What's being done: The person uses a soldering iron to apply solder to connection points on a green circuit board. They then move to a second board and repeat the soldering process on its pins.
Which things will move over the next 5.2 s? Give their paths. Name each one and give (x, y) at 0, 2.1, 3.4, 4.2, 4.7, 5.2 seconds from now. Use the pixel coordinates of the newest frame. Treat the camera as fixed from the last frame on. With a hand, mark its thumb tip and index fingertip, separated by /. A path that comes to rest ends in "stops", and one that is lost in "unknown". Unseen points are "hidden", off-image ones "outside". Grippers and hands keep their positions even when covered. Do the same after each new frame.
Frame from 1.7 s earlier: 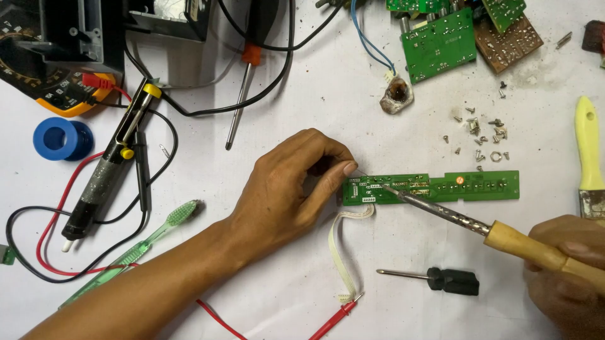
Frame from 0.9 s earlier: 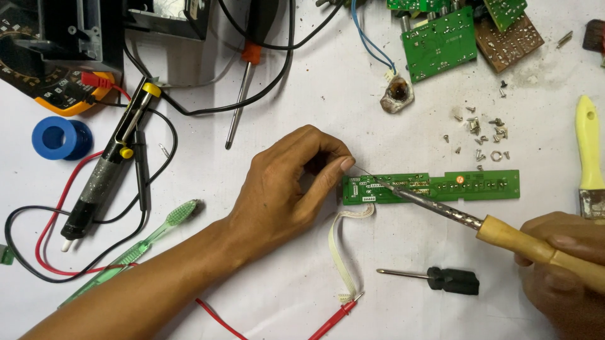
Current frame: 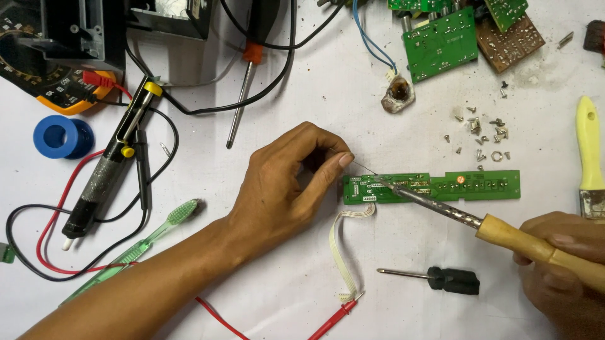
soldering iron with wooden handle: (493, 229) (540, 220) (514, 243) (499, 246) stops
thin piece of solder wire: (363, 167) (357, 154) (362, 189) stops
left hand: (344, 158)/(343, 161) (337, 146)/(334, 149) (349, 182)/(350, 186) stops
right hand: (550, 251)/(549, 244) outside/(578, 238) (562, 250)/(537, 270) (555, 272)/(564, 259) (553, 275)/(556, 265) (557, 276)/(561, 259)

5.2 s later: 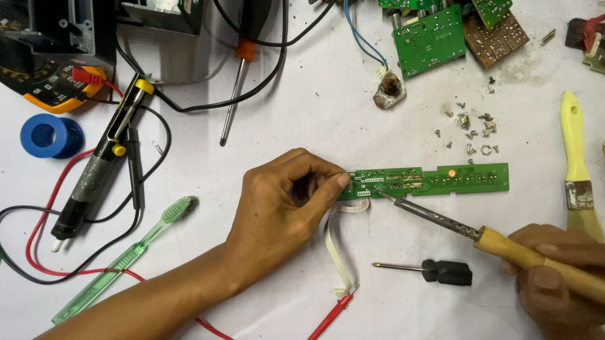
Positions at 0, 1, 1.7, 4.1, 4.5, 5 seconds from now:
soldering iron with wooden handle: (492, 241) (489, 240) (489, 242) (494, 242) (494, 241) (507, 227)
thin piece of solder wire: (357, 183) (344, 177) (347, 180) (342, 175) stops
left hand: (345, 178)/(346, 185) (333, 173)/(332, 179) (337, 176)/(335, 183) (328, 171)/(324, 180) (329, 169)/(324, 178) (326, 168)/(325, 174)
right hand: (547, 267)/(550, 251) (547, 269)/(555, 250) (547, 276)/(551, 253) (555, 266)/(539, 255) (550, 252)/(529, 260) unknown

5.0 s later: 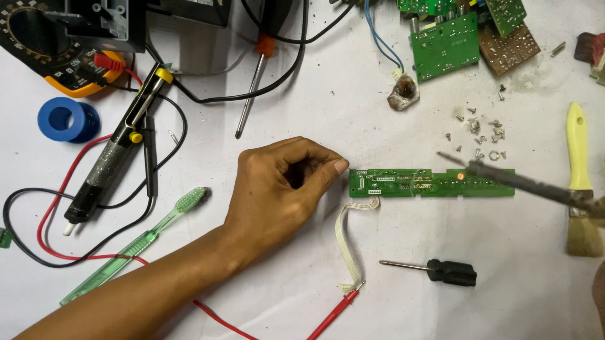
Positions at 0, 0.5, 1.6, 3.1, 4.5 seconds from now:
soldering iron with wooden handle: (509, 232) (522, 219) (505, 222) stops

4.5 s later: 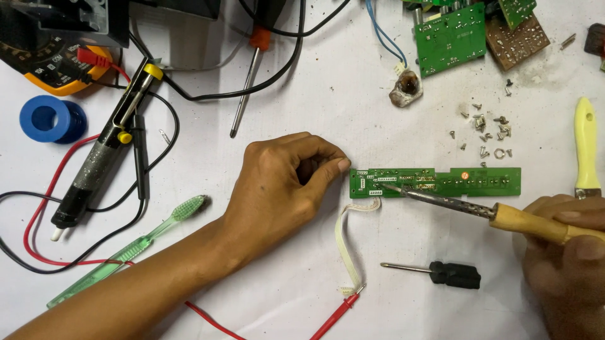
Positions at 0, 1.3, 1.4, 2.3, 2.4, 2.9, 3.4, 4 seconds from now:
soldering iron with wooden handle: (507, 218) (518, 216) (524, 214) (550, 118) (549, 111) (547, 110) (541, 114) (538, 115)
thin piece of solder wire: (358, 170) (356, 162) (359, 158) (373, 91) (374, 89) (377, 83) (396, 69) (394, 68)
left hand: (344, 164)/(347, 167) (345, 154)/(346, 158) (347, 151)/(346, 153) (351, 85)/(349, 97) (352, 82)/(349, 92) (355, 77)/(352, 89) (377, 64)/(376, 74) (375, 67)/(374, 76)
right hand: (588, 233)/(562, 225) (593, 234)/(586, 217) (592, 222)/(575, 220) (601, 119)/outside (600, 110)/outside outside (598, 111)/(603, 112) (596, 115)/(597, 115)

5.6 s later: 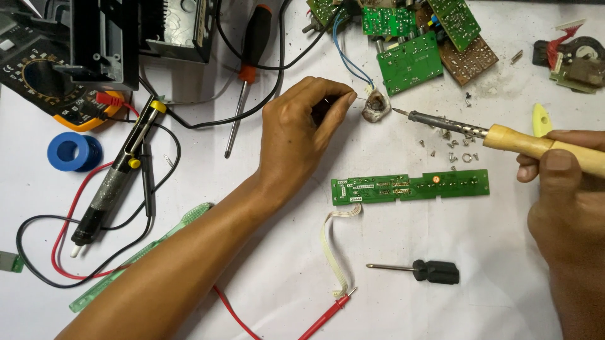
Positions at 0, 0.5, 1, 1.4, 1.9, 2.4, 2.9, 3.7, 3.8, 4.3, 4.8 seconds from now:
soldering iron with wooden handle: (502, 138) (501, 139) (498, 136) (491, 130) (487, 133) (498, 130) stops
right hand: (569, 147)/(558, 136) (567, 148)/(558, 137) (557, 144)/(553, 137) (529, 137)/(537, 128) (526, 139)/(534, 131) (554, 145)/(553, 130) (555, 144)/(556, 130) (557, 146)/(558, 132) (558, 145)/(558, 133) (550, 143)/(552, 134) (551, 144)/(553, 134)

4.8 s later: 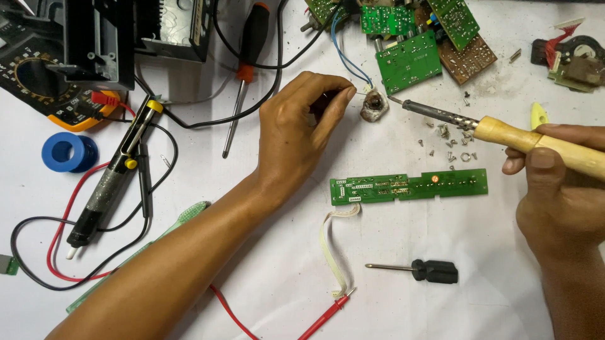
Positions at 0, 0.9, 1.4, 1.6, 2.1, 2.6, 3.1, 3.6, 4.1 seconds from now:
soldering iron with wooden handle: (497, 132) (497, 132) (499, 132) (499, 131) (501, 131) (541, 112) (526, 154) (484, 191) (479, 208)
thin piece of solder wire: (362, 93) (363, 94) (362, 93) (362, 92) (363, 93) (358, 87) (308, 151) (321, 173) (327, 177)
left hand: (350, 90)/(349, 90) (352, 91)/(349, 92) (352, 90)/(349, 90) (350, 89)/(349, 90) (351, 89)/(349, 89) (338, 83)/(340, 83) (281, 148)/(283, 145) (297, 172)/(302, 168) (309, 178)/(314, 172)
right hand: (549, 144)/(551, 134) (550, 149)/(553, 134) (553, 148)/(555, 134) (554, 146)/(555, 134) (555, 140)/(555, 134) outside/(591, 117) (604, 164)/(579, 157) (547, 200)/(533, 194) (528, 210)/(527, 219)

